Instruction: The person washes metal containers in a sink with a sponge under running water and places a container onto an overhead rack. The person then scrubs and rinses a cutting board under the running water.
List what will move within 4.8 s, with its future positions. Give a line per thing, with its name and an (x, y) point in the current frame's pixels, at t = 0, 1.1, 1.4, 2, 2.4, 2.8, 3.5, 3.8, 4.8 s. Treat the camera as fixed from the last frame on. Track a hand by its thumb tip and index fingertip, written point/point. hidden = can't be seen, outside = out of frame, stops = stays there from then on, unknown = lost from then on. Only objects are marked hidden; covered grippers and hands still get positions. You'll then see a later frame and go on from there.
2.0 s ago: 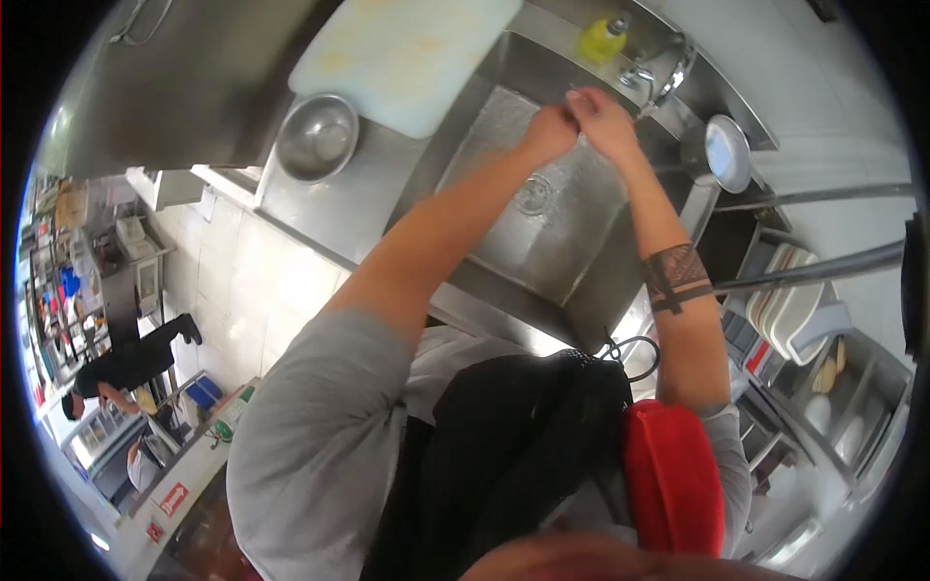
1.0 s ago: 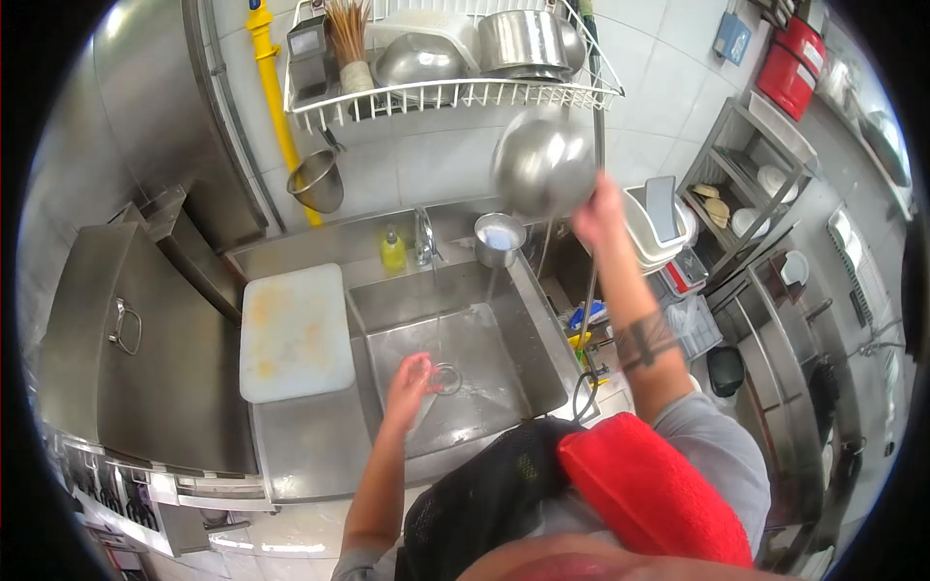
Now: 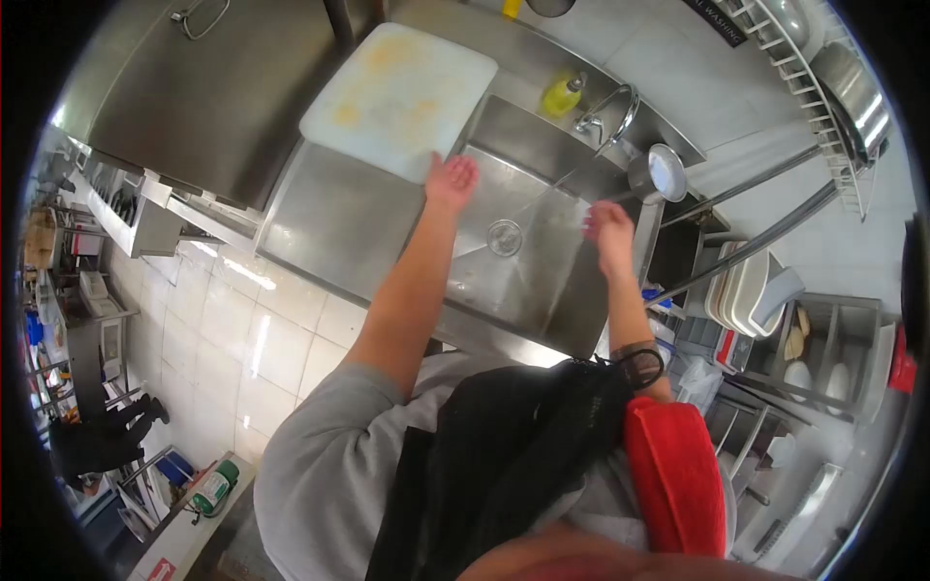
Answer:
white stained cutting board: (398, 100) (450, 185) (510, 216) (534, 207) (521, 216) (501, 214) (499, 216) (501, 217) (508, 226)
blue scouring sponge: (661, 173) (661, 173) (661, 173) (657, 170) (665, 165) (487, 200) (528, 176) (527, 176) (558, 245)
left hand: (437, 149)/(459, 157) (386, 230)/(391, 221) (487, 210)/(489, 207) (513, 175)/(509, 179) (490, 197)/(496, 196) (451, 186)/(476, 194) (461, 188)/(476, 201) (464, 187)/(482, 197) (472, 193)/(485, 201)
right hand: (599, 204)/(593, 206) (510, 260)/(497, 254) (534, 303)/(522, 303) (651, 171)/(654, 169) (663, 159)/(674, 148) (481, 207)/(492, 185) (524, 173)/(531, 163) (518, 176)/(519, 170) (552, 245)/(556, 234)

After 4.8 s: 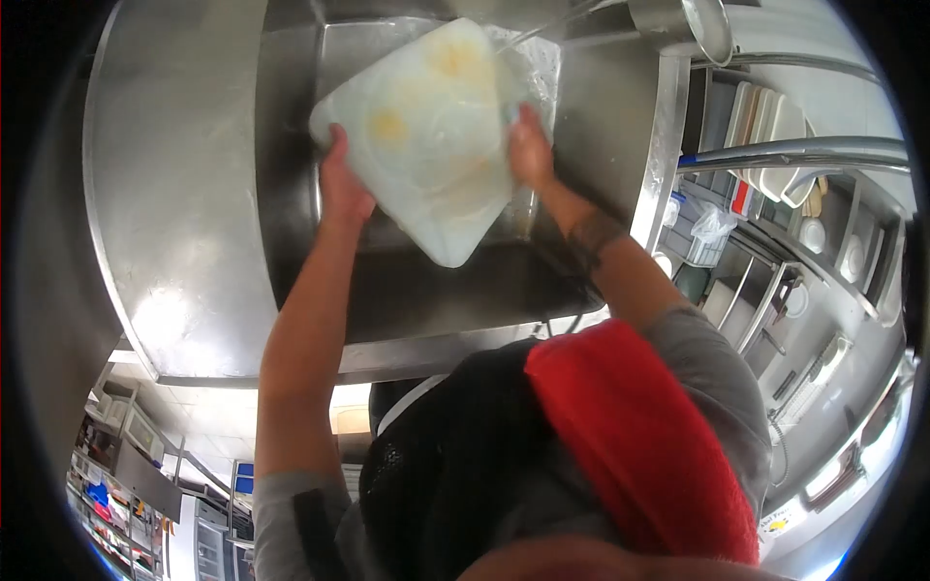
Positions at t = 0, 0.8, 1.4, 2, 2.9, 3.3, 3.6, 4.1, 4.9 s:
white stained cutting board: (426, 138) (422, 134) (446, 116) (454, 115) (459, 103) (463, 100) stops
blue scouring sponge: (517, 123) (391, 77) (449, 103) (501, 131) (492, 51) (434, 58) (449, 7) (473, 87) (493, 83)
left hand: (336, 124)/(370, 116) (315, 115)/(354, 106) (360, 130)/(385, 135) (374, 128)/(413, 136) (371, 114)/(405, 125) (383, 115)/(405, 127) (428, 150)/(416, 131) (427, 152)/(415, 135) (435, 154)/(417, 140)
right hand: (508, 128)/(510, 108) (396, 95)/(393, 70) outside (503, 129)/(508, 109) (483, 49)/(487, 46) (431, 70)/(428, 64) (447, 15)/(455, 10) (472, 98)/(472, 93) (489, 92)/(492, 79)

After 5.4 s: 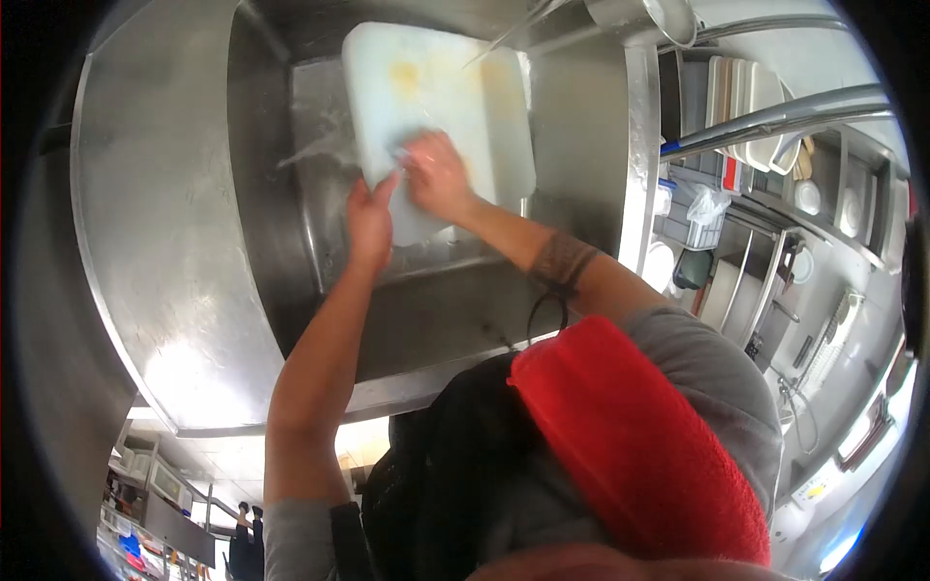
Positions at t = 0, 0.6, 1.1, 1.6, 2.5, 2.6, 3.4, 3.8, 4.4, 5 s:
blue scouring sponge: (408, 150) (511, 127) (530, 111) (532, 112) (425, 44) (369, 115) (459, 89) (480, 74) (461, 185) (422, 169)
left hand: (396, 174)/(394, 168) (377, 166)/(390, 172) (387, 167)/(389, 176) (402, 171)/(391, 173) (403, 179)/(382, 181) (402, 181)/(381, 185) (404, 181)/(382, 183) (405, 175)/(382, 180) (391, 170)/(378, 187) (392, 168)/(376, 184)
right hand: (417, 153)/(414, 146) (496, 136)/(496, 126) (511, 107)/(514, 104) (511, 111)/(515, 111) (406, 65)/(404, 63) (380, 102)/(380, 99) (463, 81)/(464, 74) (470, 73)/(468, 69) (456, 172)/(456, 172) (430, 152)/(424, 148)

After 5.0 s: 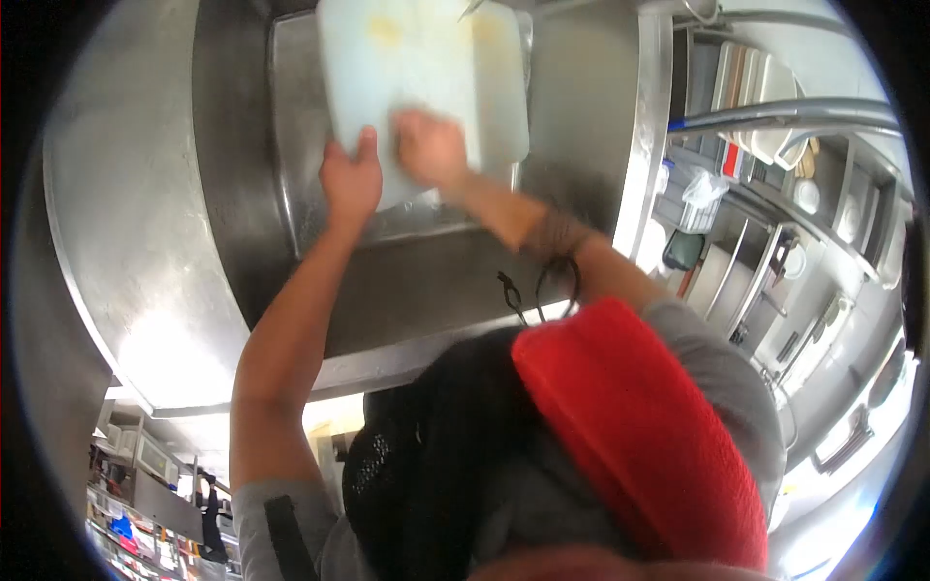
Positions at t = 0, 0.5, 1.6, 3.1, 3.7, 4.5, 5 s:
white stained cutting board: (426, 87) (435, 93) (427, 81) (421, 75) (422, 71) (458, 73) (442, 77)
blue scouring sponge: (405, 126) (480, 138) (502, 50) (400, 13) (509, 25) outside outside
left hand: (371, 124)/(355, 142) (377, 133)/(360, 151) (377, 126)/(360, 148) (353, 102)/(367, 98) (392, 142)/(372, 110) (412, 54)/(397, 38) outside
right hand: (415, 109)/(409, 104) (479, 131)/(477, 126) (498, 52)/(497, 53) (413, 27)/(399, 12) (494, 38)/(498, 26) outside outside/(434, 28)

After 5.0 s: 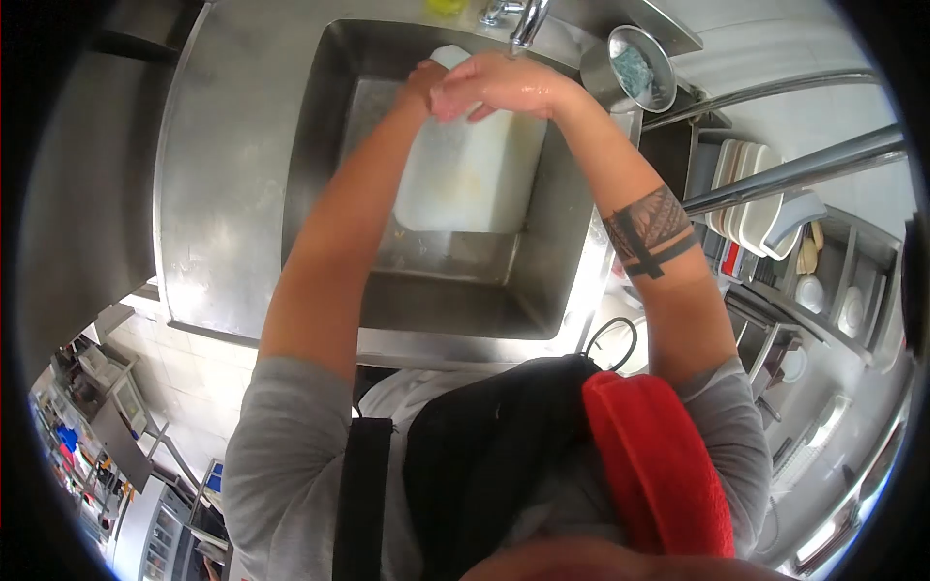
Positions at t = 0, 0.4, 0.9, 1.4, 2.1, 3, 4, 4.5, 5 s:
white stained cutting board: (465, 153) (491, 161) (484, 166) (489, 170) (474, 170) (463, 172) (480, 159) (498, 94) (249, 467)
left hand: (460, 89)/(430, 80) (485, 78)/(493, 70) (469, 82)/(481, 77) (473, 66)/(485, 68) (459, 97)/(468, 101) (450, 124)/(448, 112) (496, 105)/(489, 95) (446, 130)/(446, 108) (291, 505)/(274, 492)
right hand: (439, 105)/(442, 122) (447, 55)/(454, 65) (467, 115)/(475, 123) (428, 116)/(429, 137) (439, 104)/(442, 120) (445, 65)/(452, 82) (514, 37)/(514, 37) outside (429, 320)/(369, 243)

